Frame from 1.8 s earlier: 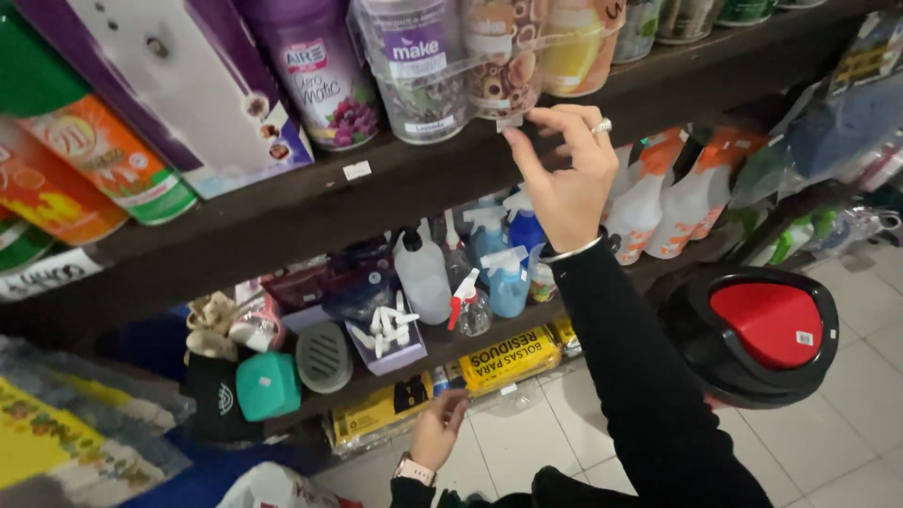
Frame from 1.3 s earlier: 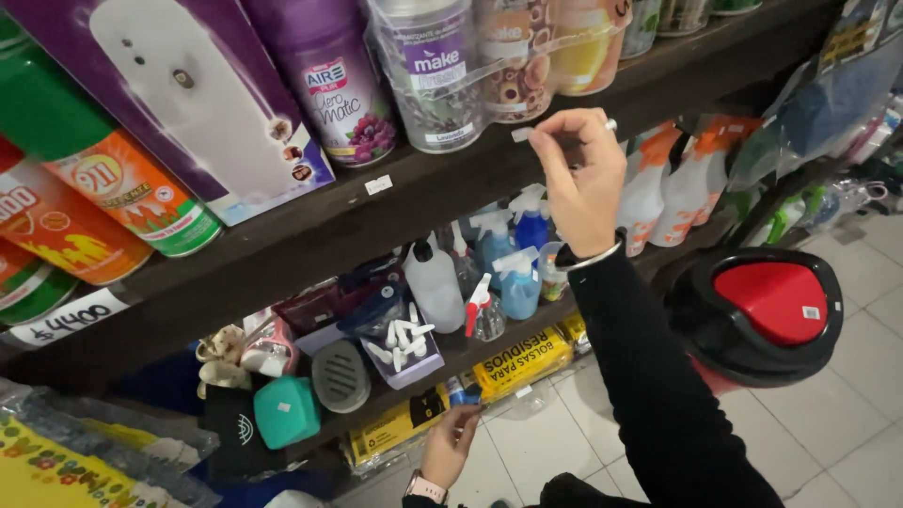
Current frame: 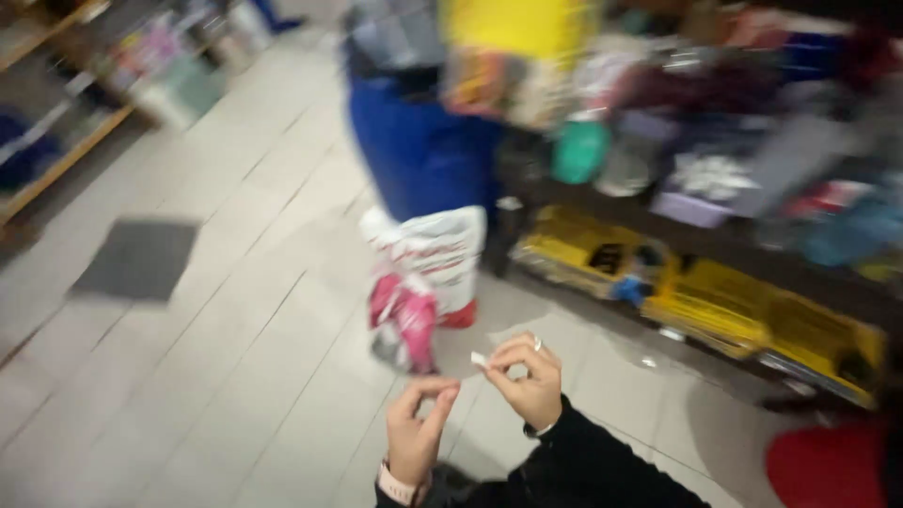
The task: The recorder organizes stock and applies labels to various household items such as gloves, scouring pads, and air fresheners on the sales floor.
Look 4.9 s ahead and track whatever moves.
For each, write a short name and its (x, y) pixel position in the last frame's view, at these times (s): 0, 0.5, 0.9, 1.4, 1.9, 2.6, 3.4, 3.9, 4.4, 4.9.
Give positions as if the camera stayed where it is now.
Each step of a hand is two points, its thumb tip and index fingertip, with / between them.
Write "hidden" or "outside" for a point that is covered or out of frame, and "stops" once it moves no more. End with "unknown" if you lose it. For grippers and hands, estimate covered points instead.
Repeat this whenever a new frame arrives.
small white price sticker: (478, 360) (193, 371) (71, 261) outside (91, 44) outside outside outside outside outside
left hand: (452, 394)/(450, 384) (191, 386)/(189, 365) (79, 265)/(78, 259) (1, 147)/outside (80, 40)/(81, 39) outside outside outside outside outside
right hand: (481, 363)/(495, 362) (208, 367)/(193, 365) (80, 263)/(61, 253) (4, 146)/(0, 138) (103, 54)/(105, 49) outside outside outside outside outside

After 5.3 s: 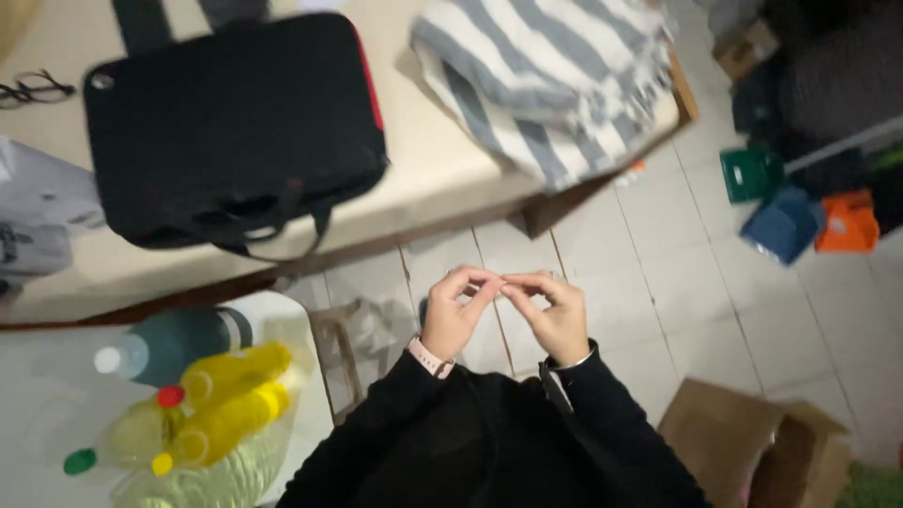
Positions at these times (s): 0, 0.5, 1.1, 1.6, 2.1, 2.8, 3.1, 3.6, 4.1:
stack of grey-and-white striped cloths: (543, 82) (543, 82) (543, 82) (543, 82) (513, 83) outside outside (819, 181) (802, 476)
left hand: (495, 282)/(496, 279) (406, 175)/(408, 166) (419, 175)/(422, 168) (448, 156)/(446, 146) (579, 104)/(579, 41) outside outside outside (886, 489)/outside
right hand: (506, 288)/(509, 275) (427, 160)/(434, 133) (429, 161)/(420, 127) (428, 134)/(424, 109) (617, 155)/(611, 158) (795, 87)/(870, 32) (833, 52)/(866, 23) (885, 273)/outside (840, 494)/(843, 492)

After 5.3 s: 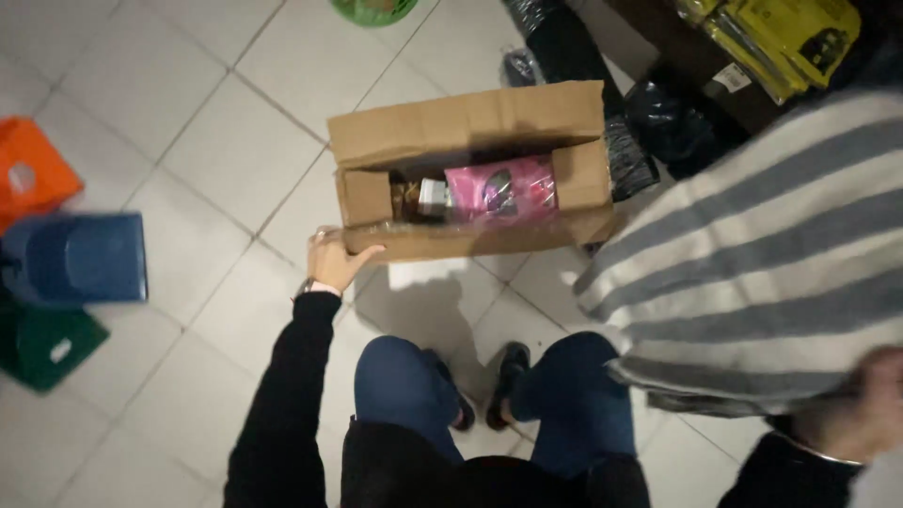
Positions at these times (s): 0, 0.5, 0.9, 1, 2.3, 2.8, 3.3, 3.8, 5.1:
stack of grey-and-white striped cloths: (755, 261) hidden hidden hidden (533, 221) (414, 215) (435, 211) (457, 197) (468, 212)
grey-and-white striped cloth: hidden hidden hidden hidden hidden (595, 270) (646, 240) (768, 271) (656, 277)
brown cardboard box: (473, 176) (477, 178) (487, 195) (481, 195) (608, 165) stops
left hand: (380, 252)/(363, 238) (359, 168)/(359, 156) (381, 187)/(378, 191) (406, 212)/(395, 197) (503, 203)/(504, 196) (329, 182)/(327, 193) (310, 177)/(314, 181) (331, 198)/(320, 195) (336, 260)/(328, 259)

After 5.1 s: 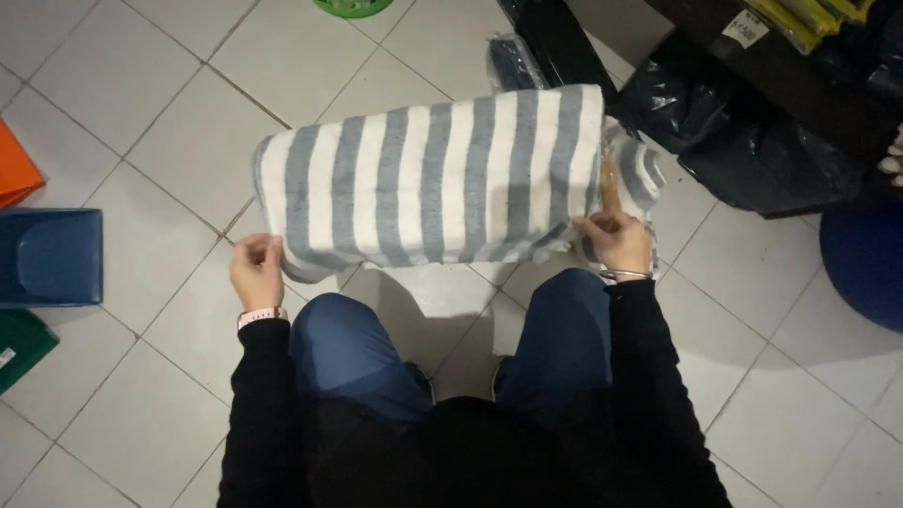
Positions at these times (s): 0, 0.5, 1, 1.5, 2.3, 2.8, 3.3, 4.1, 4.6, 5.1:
stack of grey-and-white striped cloths: (430, 181) (430, 202) (446, 250) (443, 307) (432, 224) (435, 220) (435, 213) (508, 263) stops
left hand: (275, 239)/(267, 240) (231, 257)/(232, 266) (191, 301)/(204, 282) (179, 294)/(167, 281) (284, 276)/(283, 282) (272, 201)/(267, 205) (274, 204)/(258, 205) outside unknown
right hand: (577, 222)/(594, 227) (627, 224)/(619, 228) (678, 259)/(670, 245) (694, 261)/(692, 245) (589, 281)/(594, 279) (593, 184)/(606, 188) (602, 176)/(619, 169) outside unknown

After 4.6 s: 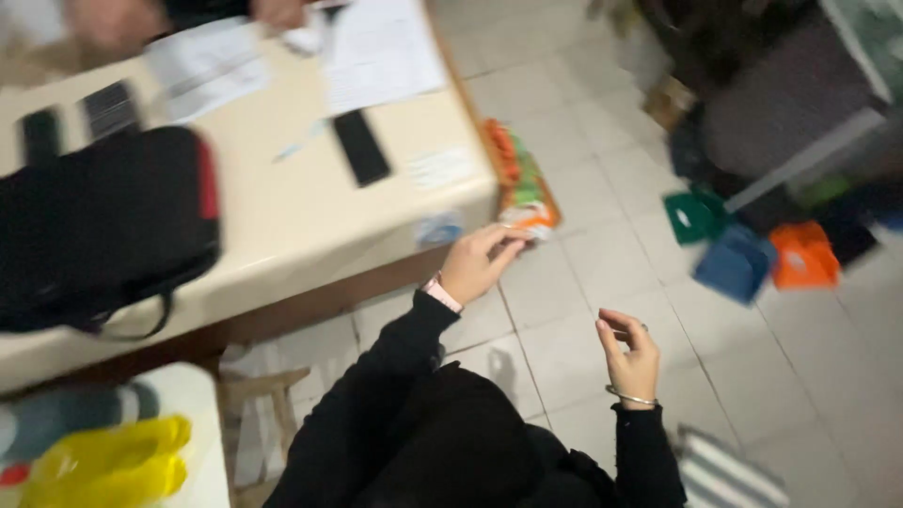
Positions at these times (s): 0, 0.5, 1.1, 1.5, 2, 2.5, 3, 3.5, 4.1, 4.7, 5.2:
small white price sticker: hidden (110, 127) (382, 426) outside outside outside outside outside outside outside outside
left hand: (518, 245)/(520, 237) (142, 164)/(104, 146) (84, 336)/(60, 335) outside outside outside unknown
right hand: (602, 325)/(605, 315) (461, 327)/(465, 319) (369, 316)/(371, 303) outside outside outside outside outside outside outside outside

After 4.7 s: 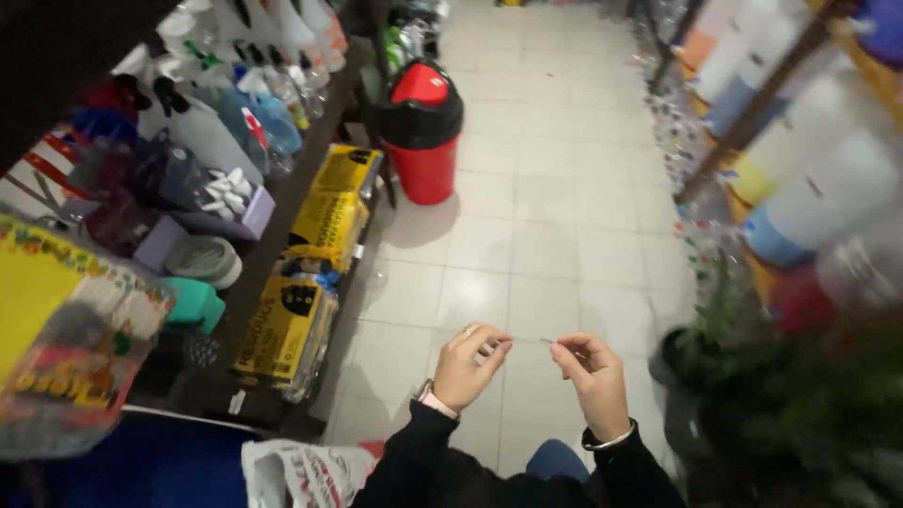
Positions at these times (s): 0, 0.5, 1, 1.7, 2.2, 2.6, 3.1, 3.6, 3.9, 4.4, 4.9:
small white price sticker: (546, 341) (477, 142) (370, 81) outside outside outside outside outside stops
left hand: (506, 345)/(504, 339) (459, 161)/(455, 158) (367, 89)/(362, 86) outside outside outside outside outside outside outside outside
right hand: (555, 348)/(556, 344) (484, 146)/(483, 145) (381, 80)/(379, 76) outside outside outside outside outside outside outside outside

